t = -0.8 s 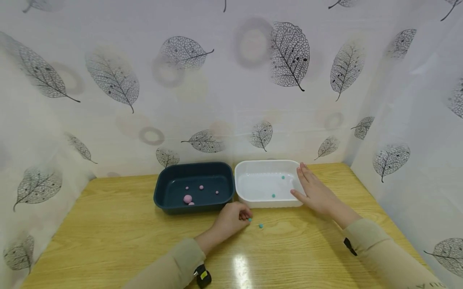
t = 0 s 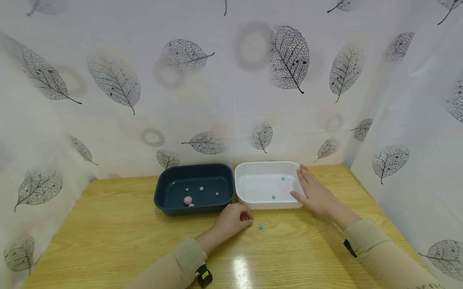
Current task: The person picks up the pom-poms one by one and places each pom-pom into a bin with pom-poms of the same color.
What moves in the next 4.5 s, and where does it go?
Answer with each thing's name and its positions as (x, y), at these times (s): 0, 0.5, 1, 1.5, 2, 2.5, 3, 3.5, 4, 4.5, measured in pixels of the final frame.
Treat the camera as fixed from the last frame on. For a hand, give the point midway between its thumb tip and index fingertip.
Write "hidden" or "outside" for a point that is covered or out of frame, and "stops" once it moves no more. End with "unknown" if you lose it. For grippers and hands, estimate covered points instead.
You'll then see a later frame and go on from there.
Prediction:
small teal pom-pom: (250, 221) (253, 222) (259, 217) (259, 195) (256, 181) (254, 173) (253, 172) (258, 188) stops
left hand: (251, 222) (252, 223) (261, 217) (261, 196) (257, 181) (255, 174) (254, 172) (254, 171) (257, 177) (258, 192)

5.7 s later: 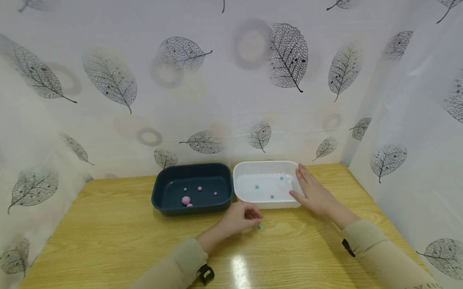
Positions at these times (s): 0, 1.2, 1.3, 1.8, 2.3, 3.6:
small teal pom-pom: (260, 226) (263, 229) (264, 228) (267, 212) (256, 182) (265, 195)
left hand: (261, 221) (263, 230) (264, 229) (269, 213) (256, 182) (245, 170)

